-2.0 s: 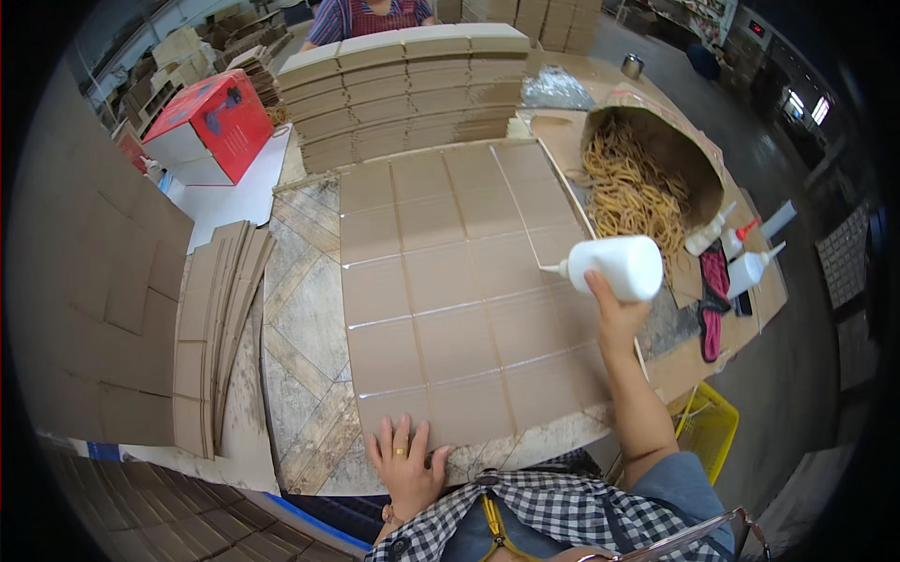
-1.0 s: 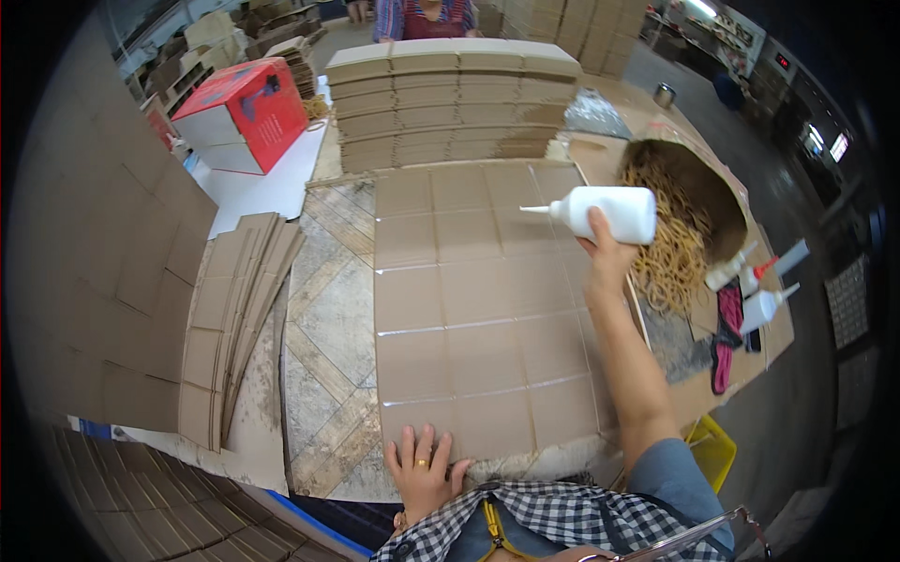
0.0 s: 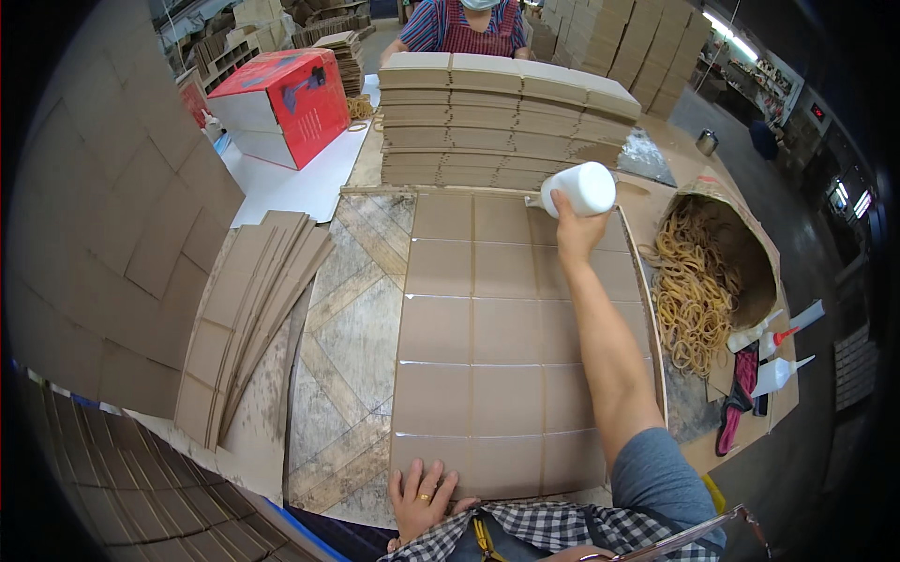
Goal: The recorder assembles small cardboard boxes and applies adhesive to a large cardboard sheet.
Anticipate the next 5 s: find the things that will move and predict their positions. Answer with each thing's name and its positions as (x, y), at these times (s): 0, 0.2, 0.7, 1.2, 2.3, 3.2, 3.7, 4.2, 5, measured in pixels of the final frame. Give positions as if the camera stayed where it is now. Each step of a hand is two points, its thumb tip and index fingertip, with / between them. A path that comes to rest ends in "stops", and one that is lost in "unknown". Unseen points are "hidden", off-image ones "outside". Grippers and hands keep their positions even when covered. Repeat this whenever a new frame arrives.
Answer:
large white glue bottle: (578, 191) (589, 236) (612, 444) (641, 513) (517, 177) (552, 424) (574, 517) (594, 408) (558, 435)
left hand: (471, 501)/(452, 479) (472, 499)/(454, 477) (470, 493)/(453, 472) (468, 493)/(451, 470) (437, 500)/(439, 480) (439, 492)/(438, 477) stops
right hand: (555, 191)/(599, 184) (566, 240)/(605, 227) (579, 458)/(617, 429) (615, 532)/(653, 496) (491, 180)/(537, 167) (517, 443)/(552, 407) (542, 540)/(566, 504) (573, 422)/(599, 390) (527, 449)/(561, 417)

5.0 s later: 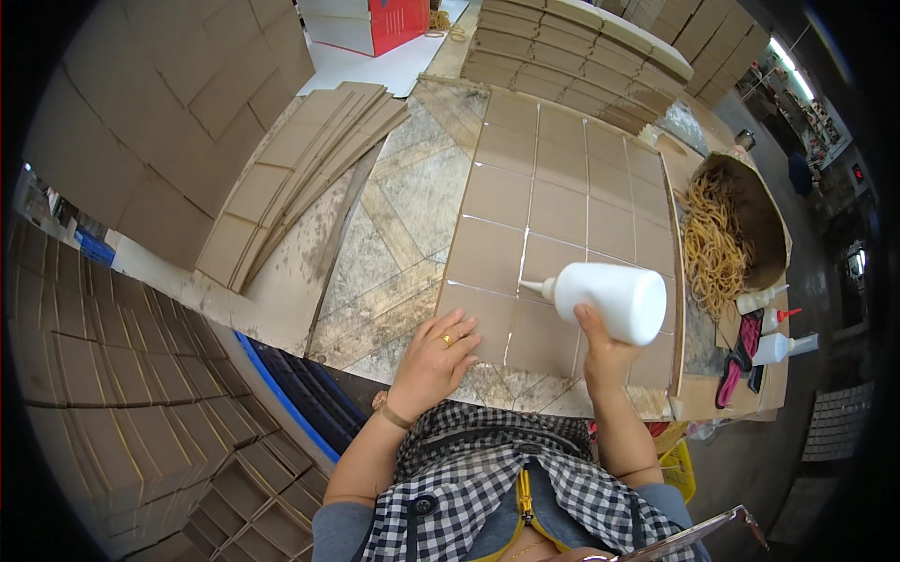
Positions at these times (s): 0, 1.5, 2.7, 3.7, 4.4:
large white glue bottle: (607, 299) (714, 202) (706, 184) (720, 279) (719, 348)
left hand: (474, 360)/(477, 339) (455, 370)/(464, 346) (466, 371)/(472, 342) (461, 363)/(467, 342) (457, 361)/(465, 338)
right hand: (579, 307)/(609, 285) (702, 190)/(721, 206) (691, 176)/(716, 191) (705, 274)/(728, 279) (702, 342)/(726, 342)

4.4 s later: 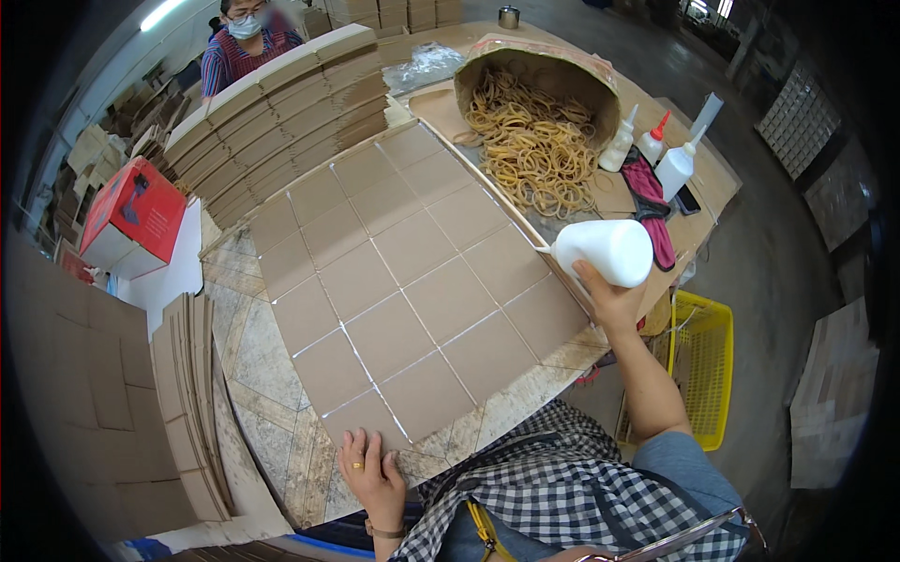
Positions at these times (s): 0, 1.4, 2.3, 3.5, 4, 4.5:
large white glue bottle: (602, 251) (694, 335) (692, 212) (703, 217) stops
long creased cardboard strip: (457, 377) (457, 377) (457, 377) (461, 427) stops
small brown cardboard piece: (613, 194) (613, 194) (613, 194) hidden (596, 190) (622, 222)
left hand: (388, 457)/(376, 438) (379, 454)/(368, 435) (372, 458)/(374, 431) (381, 494)/(393, 487) (377, 492)/(389, 484) (421, 507)/(428, 507)
right hand: (578, 265)/(608, 235) (668, 349)/(691, 322) (684, 232)/(670, 213) (590, 191)/(593, 184) (604, 218)/(613, 198) (635, 206)/(637, 199)

